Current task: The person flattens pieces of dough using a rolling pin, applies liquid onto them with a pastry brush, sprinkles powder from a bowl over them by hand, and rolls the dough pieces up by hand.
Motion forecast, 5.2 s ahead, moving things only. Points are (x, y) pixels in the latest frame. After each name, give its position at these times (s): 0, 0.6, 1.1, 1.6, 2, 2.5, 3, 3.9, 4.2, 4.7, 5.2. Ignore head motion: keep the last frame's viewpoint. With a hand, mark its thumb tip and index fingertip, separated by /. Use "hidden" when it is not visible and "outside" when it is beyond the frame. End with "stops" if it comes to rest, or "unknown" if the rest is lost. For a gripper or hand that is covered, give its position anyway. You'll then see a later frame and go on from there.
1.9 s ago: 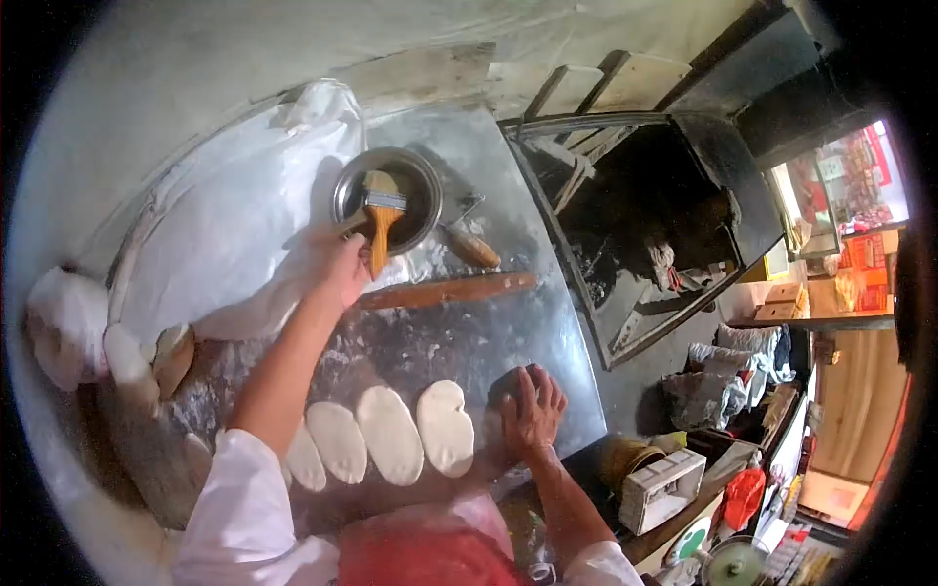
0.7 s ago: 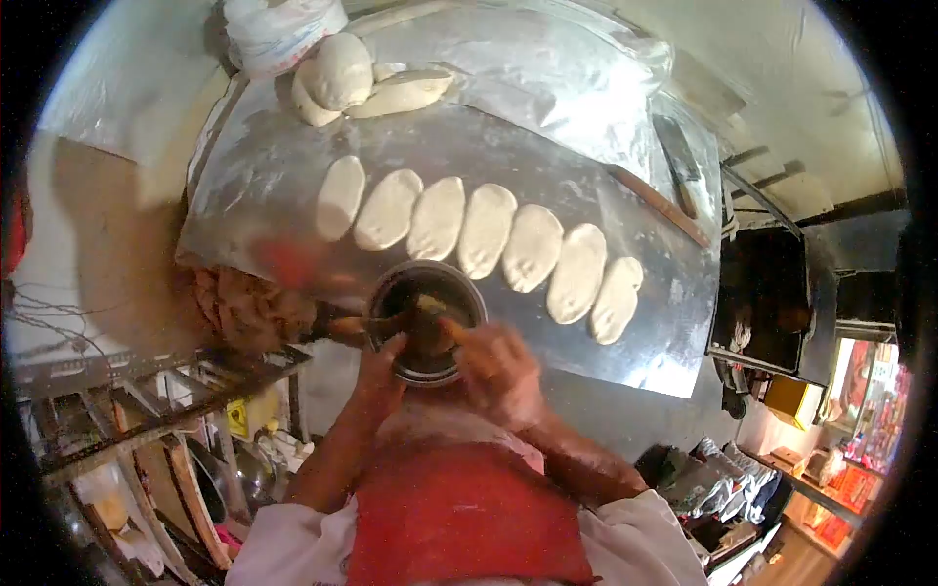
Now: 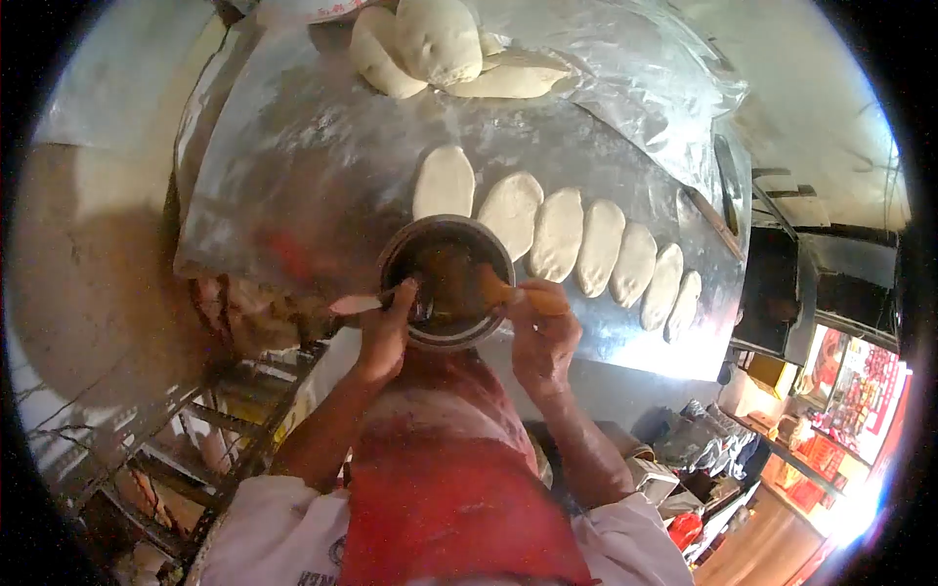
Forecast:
small steel bowl: (446, 281) (379, 249) (327, 268) (356, 267) (376, 266) (433, 294) (497, 329) (549, 294) (566, 311) (625, 351) (644, 339)
pastry brush with orange handle: (501, 294) (480, 234) (433, 246) (515, 215) (523, 213) (573, 298) (646, 264) (653, 317) (650, 309) (700, 344) (730, 336)
brush with brown handle: (374, 302) (327, 291) (293, 311) (317, 299) (326, 298) (390, 326) (448, 376) (492, 320) (512, 334) (583, 386) (610, 356)
left hand: (411, 284)/(412, 280) (359, 283)/(362, 265) (321, 325)/(306, 293) (330, 301)/(329, 287) (334, 294)/(340, 286) (395, 322)/(390, 310) (451, 359)/(437, 346) (488, 305)/(487, 293) (507, 332)/(502, 311) (573, 365)/(559, 348) (599, 356)/(588, 334)
right hand: (511, 298)/(519, 296) (527, 235)/(512, 230) (441, 271)/(433, 246) (507, 257)/(510, 233) (513, 260)/(512, 237) (563, 309)/(564, 289) (614, 295)/(619, 273) (627, 336)/(631, 319) (624, 328)/(632, 309) (673, 344)/(680, 331) (733, 338)/(721, 337)

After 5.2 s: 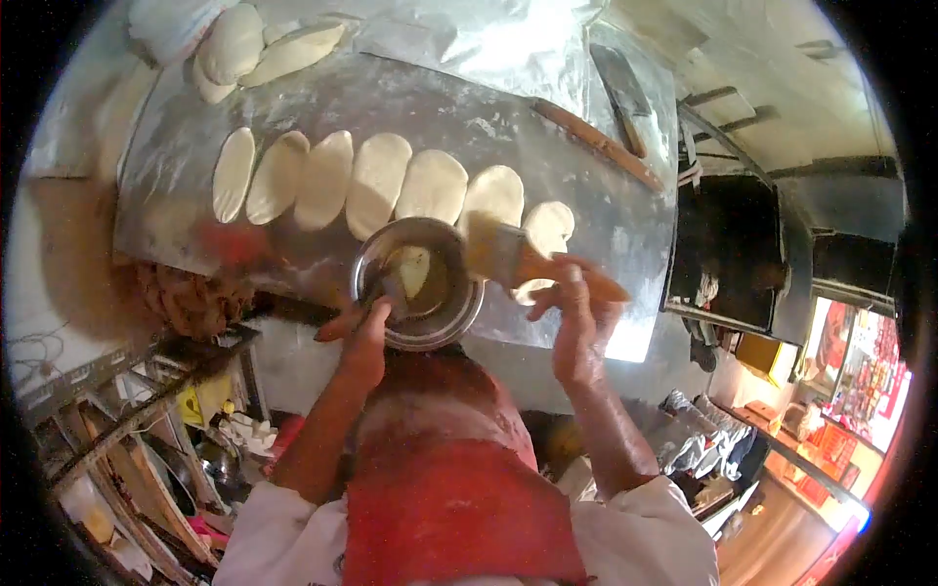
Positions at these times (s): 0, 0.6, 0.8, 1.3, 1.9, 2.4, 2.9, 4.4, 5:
small steel bowl: (418, 284) (456, 261) (426, 256) (391, 269) (313, 303) (191, 213) (156, 119) stops
pastry brush with orange handle: (525, 261) (542, 268) (579, 244) (552, 265) (459, 256) (214, 220) (172, 106) stops
brush with brown handle: (366, 305) (398, 287) (370, 288) (339, 309) (270, 349) (179, 219) (147, 143) stops
left hand: (388, 312)/(383, 288) (419, 277)/(424, 267) (391, 274)/(393, 259) (353, 296)/(356, 278) (288, 326)/(296, 317) (194, 239)/(204, 230) (160, 211)/(174, 204) unknown
right hand: (559, 270)/(540, 272) (597, 274)/(574, 272) (602, 271)/(594, 258) (533, 299)/(541, 272) (455, 288)/(445, 265) (255, 303)/(231, 262) (259, 322)/(243, 298) (277, 469)/(266, 455) (287, 470)/(275, 454)

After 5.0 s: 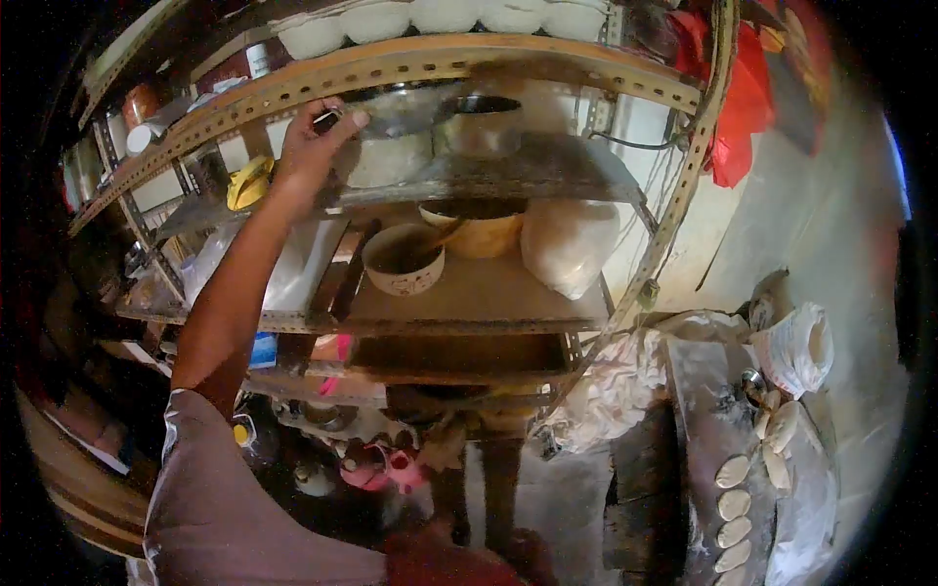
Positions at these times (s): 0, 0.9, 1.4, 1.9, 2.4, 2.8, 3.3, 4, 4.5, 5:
large steel bowl of powder: (393, 110) (606, 520) (653, 559) (695, 550) (699, 489) (706, 465) (697, 437) (705, 443) (721, 489) (725, 481)
left hand: (356, 115)/(340, 110) (549, 540)/(561, 523) (633, 549)/(628, 537) (678, 550)/(673, 542) (682, 492)/(677, 481) (691, 460)/(690, 452) (679, 437)/(676, 429) (689, 436)/(683, 432) (704, 479)/(703, 478) (714, 476)/(705, 471)
right hand: (509, 544)/(518, 529) (597, 563)/(602, 556) outside/(649, 583) (692, 578)/(698, 568) (695, 549)/(695, 548) (706, 462)/(710, 459) (744, 455)/(741, 458) (748, 500)/(745, 501) (706, 497)/(709, 497) (747, 527)/(745, 528)

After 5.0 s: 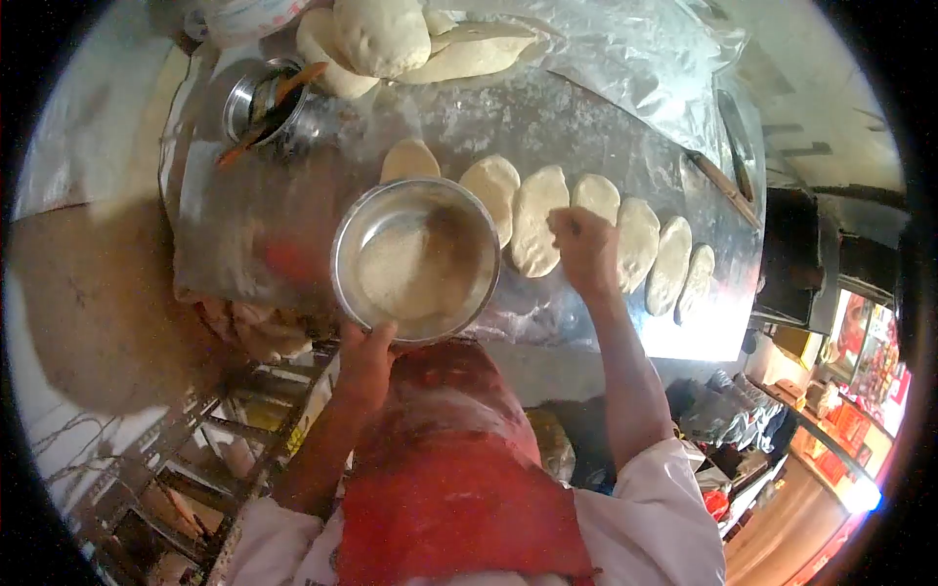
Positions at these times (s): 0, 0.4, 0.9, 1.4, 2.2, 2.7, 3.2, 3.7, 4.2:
large steel bowl of powder: (416, 261) (424, 236) (521, 272) (581, 309) (600, 311) (643, 315) (619, 310) (636, 329) (544, 334)
left hand: (390, 319)/(378, 300) (386, 295)/(382, 273) (470, 325)/(468, 313) (552, 358)/(532, 333) (562, 358)/(549, 336) (606, 354)/(595, 333) (592, 353)/(577, 324) (598, 369)/(589, 342) (521, 386)/(499, 349)
right hand: (556, 217)/(554, 214) (605, 232)/(599, 230) (556, 300)/(555, 283) (649, 256)/(642, 256) (694, 280)/(691, 272) (695, 314)/(692, 309) (716, 300)/(714, 296) (638, 356)/(635, 349) (646, 263)/(643, 256)

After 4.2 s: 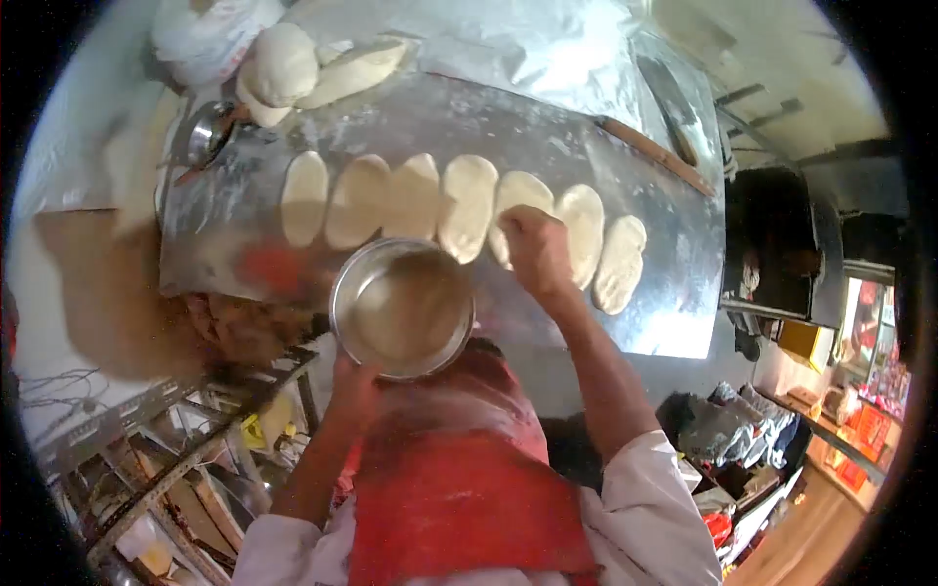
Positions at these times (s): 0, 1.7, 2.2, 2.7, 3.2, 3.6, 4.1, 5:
large steel bowl of powder: (402, 308) (218, 196) stops
wooden rolling pin: (657, 154) (657, 154) (661, 161) (615, 59) stops
oval dough piece: (620, 264) (620, 264) (620, 264) (620, 264) (621, 275) (625, 293) (623, 311) (653, 246)
left hand: (382, 360)/(370, 325) (658, 284)/(654, 252) (643, 164)/(655, 141) (636, 166)/(645, 158) (628, 253)/(638, 245) (617, 291)/(626, 285) (614, 304)/(634, 277) (647, 237)/(664, 226)
right hand: (502, 225)/(501, 220) (700, 318)/(684, 271) (621, 346)/(612, 347) (619, 322)/(616, 321) (603, 309)/(600, 314) (612, 322)/(613, 326) (618, 329)/(616, 330) (605, 348)/(599, 340)

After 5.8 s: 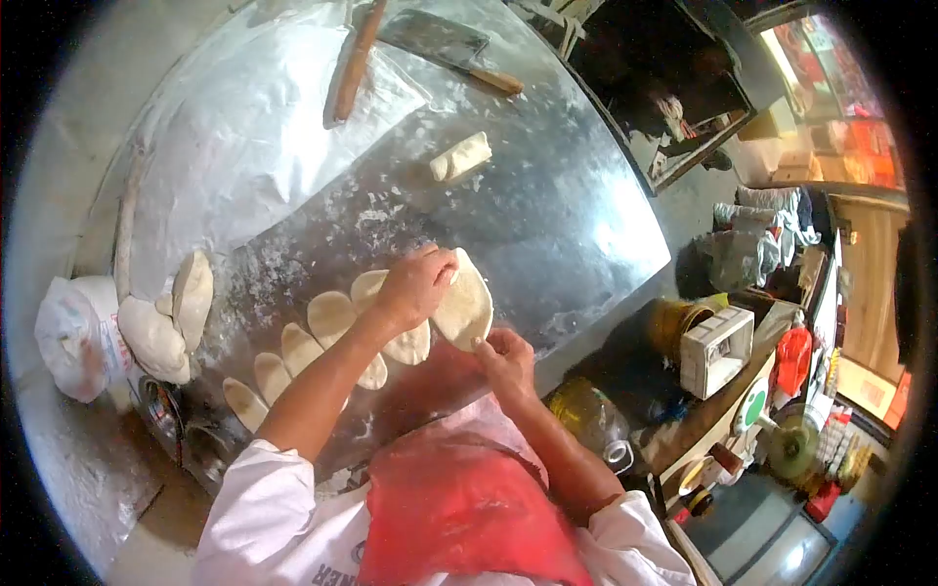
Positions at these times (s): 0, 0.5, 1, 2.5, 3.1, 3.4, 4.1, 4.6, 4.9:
oval dough piece: (462, 300) (486, 319) (524, 334) (402, 190) stops
oval dough piece: (393, 318) (393, 318) (393, 318) (408, 328) (432, 346) (445, 352) (461, 251) (449, 229) (440, 233)
left hand: (455, 272)/(449, 263) (475, 320)/(478, 304) (503, 357)/(509, 316) (399, 325)/(399, 312) (421, 356)/(409, 336) (441, 377)/(433, 358) (462, 279)/(451, 234) (442, 255)/(433, 217) (330, 309)/(326, 297)
right hand: (480, 340)/(481, 337) (496, 345)/(496, 346) (518, 345)/(507, 347) (418, 356)/(420, 350) (445, 370)/(444, 369) (455, 366)/(447, 362) (544, 370)/(535, 360) (447, 385)/(444, 371) (380, 390)/(393, 372)

